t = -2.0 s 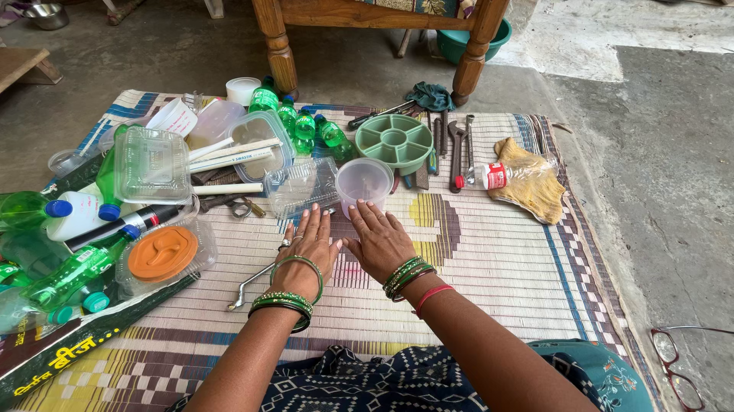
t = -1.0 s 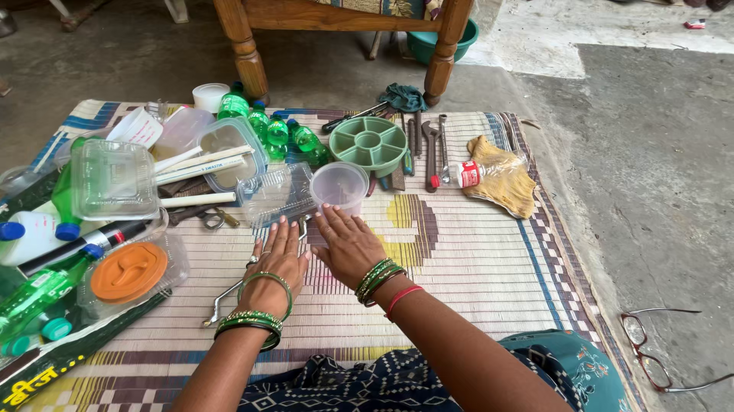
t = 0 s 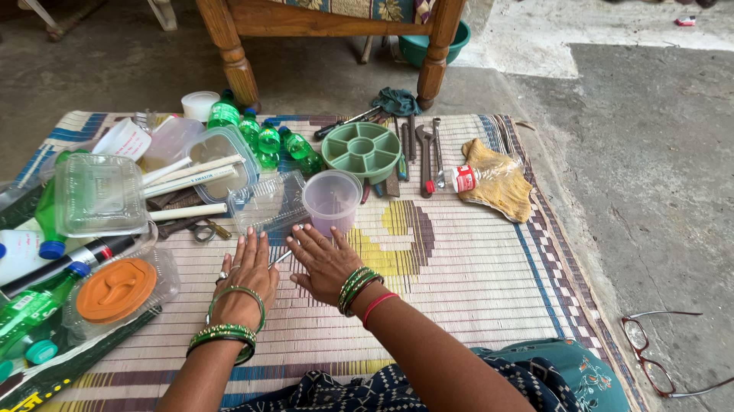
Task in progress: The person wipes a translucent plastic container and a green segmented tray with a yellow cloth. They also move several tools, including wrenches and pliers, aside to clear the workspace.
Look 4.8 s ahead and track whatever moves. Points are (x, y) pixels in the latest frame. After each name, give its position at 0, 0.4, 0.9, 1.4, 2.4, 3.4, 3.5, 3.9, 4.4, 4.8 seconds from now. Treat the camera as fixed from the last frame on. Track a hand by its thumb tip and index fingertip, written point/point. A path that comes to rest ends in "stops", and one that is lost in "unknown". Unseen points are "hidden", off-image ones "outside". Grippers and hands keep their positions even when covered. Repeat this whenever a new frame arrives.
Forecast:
yellow cloth: (499, 184) (499, 184) (499, 184) (499, 184) (471, 191) (344, 256) (356, 271) (407, 256) (398, 233) (389, 247)
clear bottle with red label: (473, 177) (473, 177) (473, 177) (473, 177) (443, 166) (539, 207) (539, 207) (539, 207) (539, 207) hidden
left hand: (274, 267)/(261, 234) (309, 247)/(298, 217) (391, 218)/(382, 189) (434, 207)/(427, 175) (431, 203)/(417, 184) (321, 231)/(330, 228) (337, 239)/(344, 240) (394, 231)/(391, 222) (390, 224)/(392, 215) (335, 250)/(344, 245)
right hand: (292, 277)/(290, 239) (320, 260)/(318, 222) (399, 224)/(404, 193) (443, 202)/(451, 169) (495, 162)/(494, 165) (363, 214)/(370, 201) (405, 203)/(420, 186) (528, 250)/(556, 234) (398, 221)/(402, 207) (400, 230)/(399, 218)

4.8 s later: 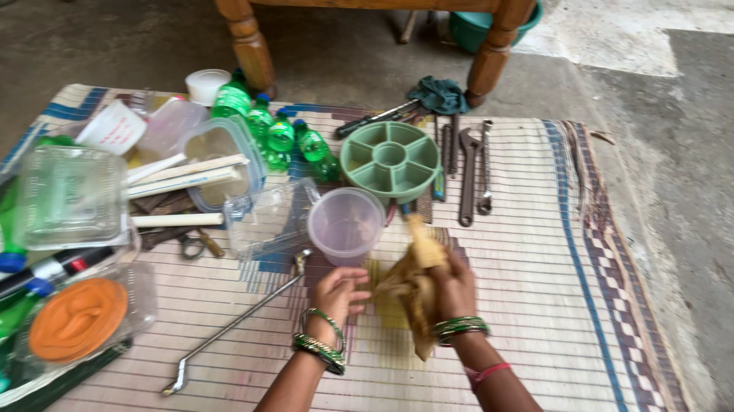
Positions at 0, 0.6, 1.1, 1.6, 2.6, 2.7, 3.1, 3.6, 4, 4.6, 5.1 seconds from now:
yellow cloth: (415, 280) (429, 252) (399, 254) (426, 258) (367, 318) (365, 296) (337, 223) (333, 298) (278, 358) (339, 355) (344, 359)
translucent round plastic container: (346, 227) (366, 243) (351, 279) (357, 275) (340, 265) (348, 236) (325, 201) (324, 216) stops
clear round lid: (346, 221) (361, 241) (344, 277) (279, 256) (269, 295) (280, 285) (305, 279) (309, 341) (288, 336) (295, 338) (295, 346)
left hand: (350, 278)/(362, 272) (341, 249)/(334, 234) (323, 271)/(316, 257) (258, 260)/(254, 253) (251, 290)/(254, 284) (268, 284)/(266, 274) (300, 280)/(301, 267) (303, 308)/(326, 303) (280, 340)/(308, 319) (267, 330)/(299, 313) (276, 336)/(299, 307)
right hand: (430, 266)/(430, 249) (447, 241)/(449, 225) (413, 241)/(417, 220) (449, 233)/(439, 223) (353, 277)/(351, 280) (361, 264)/(362, 268) (344, 199)/(343, 191) (361, 270)/(347, 268) (285, 386)/(296, 367) (329, 382)/(307, 366) (313, 404)/(301, 396)

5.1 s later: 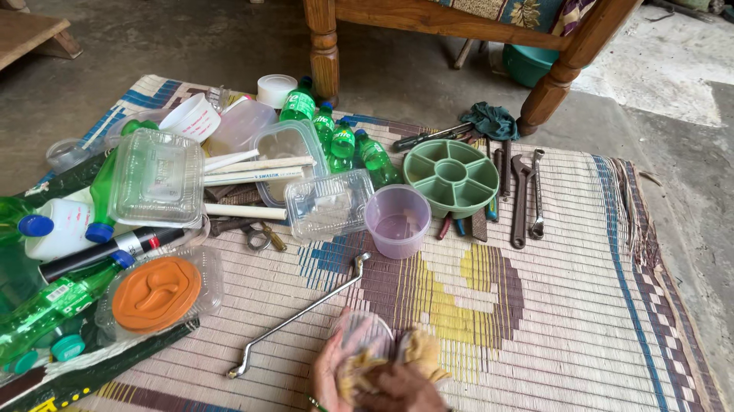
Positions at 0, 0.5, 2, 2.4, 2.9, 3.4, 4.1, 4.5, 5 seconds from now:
yellow cloth: (396, 362) (398, 346) (400, 321) (440, 343) (450, 320) (425, 301) (470, 313) (422, 298) (450, 295)
clear round lid: (362, 341) (371, 317) (375, 328) (425, 341) (430, 324) (418, 304) (401, 321) (393, 319) (407, 319)
left hand: (331, 331)/(349, 307) (345, 312)/(352, 289) (382, 335)/(386, 304) (423, 355)/(430, 333) (429, 345)/(434, 328) (393, 308)/(402, 300) (379, 319)/(387, 313) (383, 313)/(391, 309) (384, 312)/(396, 304)
right hand: (366, 401)/(356, 391) (402, 363)/(395, 360) (413, 331)/(410, 293) (454, 307)/(435, 316) (472, 290)/(464, 287) (421, 342)/(419, 311) (489, 299)/(489, 280) (415, 339)/(424, 297) (463, 314)/(454, 276)

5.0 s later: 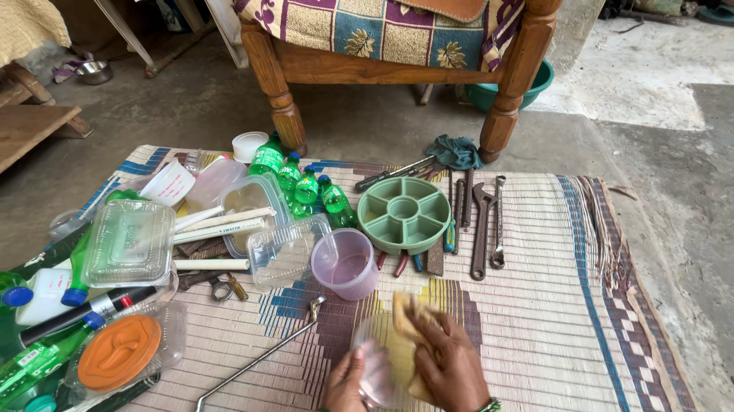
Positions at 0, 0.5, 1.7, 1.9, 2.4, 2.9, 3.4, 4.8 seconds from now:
yellow cloth: (411, 332) (415, 334) (425, 350) (364, 359) (392, 320) (398, 335) (430, 352) (393, 380)
clear round lid: (382, 358) (382, 354) (383, 345) (342, 346) (349, 351) (358, 357) (367, 363) (359, 375)
left hand: (358, 352)/(373, 342) (357, 347)/(367, 335) (359, 331)/(370, 321) (312, 317)/(333, 319) (366, 327)/(378, 319) (374, 339)/(396, 319) (348, 350)/(346, 324) (328, 356)/(346, 330)
right hand: (424, 351)/(413, 312) (422, 354)/(412, 311) (424, 327)/(419, 321) (377, 384)/(373, 358) (388, 353)/(399, 317) (400, 351)/(409, 318) (451, 336)/(443, 321) (394, 377)/(394, 351)

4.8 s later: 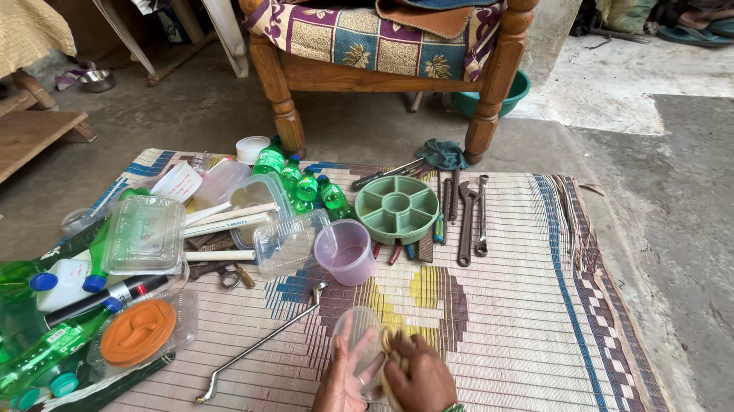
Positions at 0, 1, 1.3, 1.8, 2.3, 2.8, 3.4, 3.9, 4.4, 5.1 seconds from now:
yellow cloth: (391, 357) (364, 339) (421, 357) (409, 335) (397, 328) (390, 333) (391, 334) (392, 336) (384, 336) (383, 334)
clear round lid: (360, 353) (384, 346) (390, 344) (385, 339) hidden hidden hidden (388, 320) (384, 319) (381, 326)
left hand: (333, 333)/(347, 315) (367, 364)/(370, 360) (380, 357)/(387, 334) (381, 352)/(385, 337) (380, 364)/(386, 332) (384, 361)/(391, 347) (388, 364)/(395, 337) (367, 316)/(383, 305) (359, 316)/(376, 302) (357, 312)/(362, 312)
right hand: (392, 354)/(392, 333) (369, 369)/(361, 346) (415, 330)/(410, 319) (413, 328)/(412, 312) (399, 362)/(393, 325) (396, 357)/(386, 338) (403, 365)/(391, 341) (373, 375)/(382, 334) (367, 380)/(368, 345) (373, 373)/(364, 352)

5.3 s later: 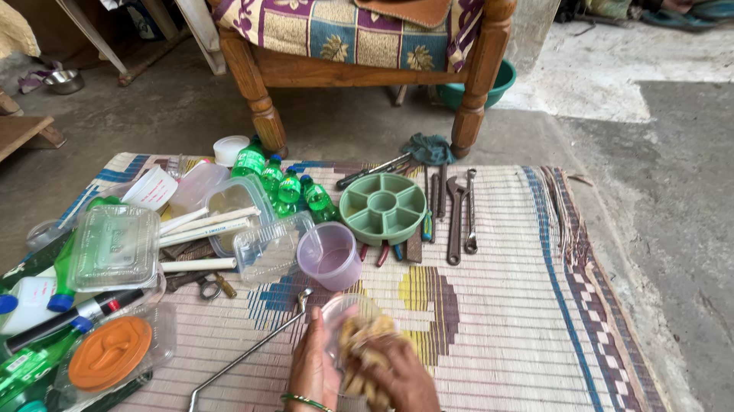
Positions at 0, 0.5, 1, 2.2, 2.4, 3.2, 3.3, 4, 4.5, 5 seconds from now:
yellow cloth: (365, 349) (386, 357) (382, 337) (386, 348) (384, 354) (394, 356) (409, 339) (393, 318) (382, 319) (372, 319)
translucent round plastic container: (329, 255) (329, 255) (329, 255) (329, 255) (329, 255) (339, 299) (341, 305) (370, 346) (354, 336) (345, 328)
clear round lid: (350, 328) (343, 341) (361, 363) (352, 370) (355, 372) hidden hidden hidden hidden hidden
left hand: (308, 306)/(342, 294) (316, 317)/(330, 316) (347, 333)/(370, 318) (322, 346)/(325, 323) (323, 320)/(314, 292) (336, 312)/(336, 307) (339, 318)/(342, 314) (369, 373)/(375, 344) (375, 360)/(382, 335) (360, 356)/(369, 331)
right hand: (361, 396)/(352, 365) (382, 381)/(370, 357) (374, 360)/(384, 322) (382, 370)/(377, 336) (384, 379)/(376, 344) (393, 353)/(396, 333) (406, 340)/(427, 297) (392, 295)/(395, 302) (368, 329)/(376, 305) (352, 352)/(357, 321)

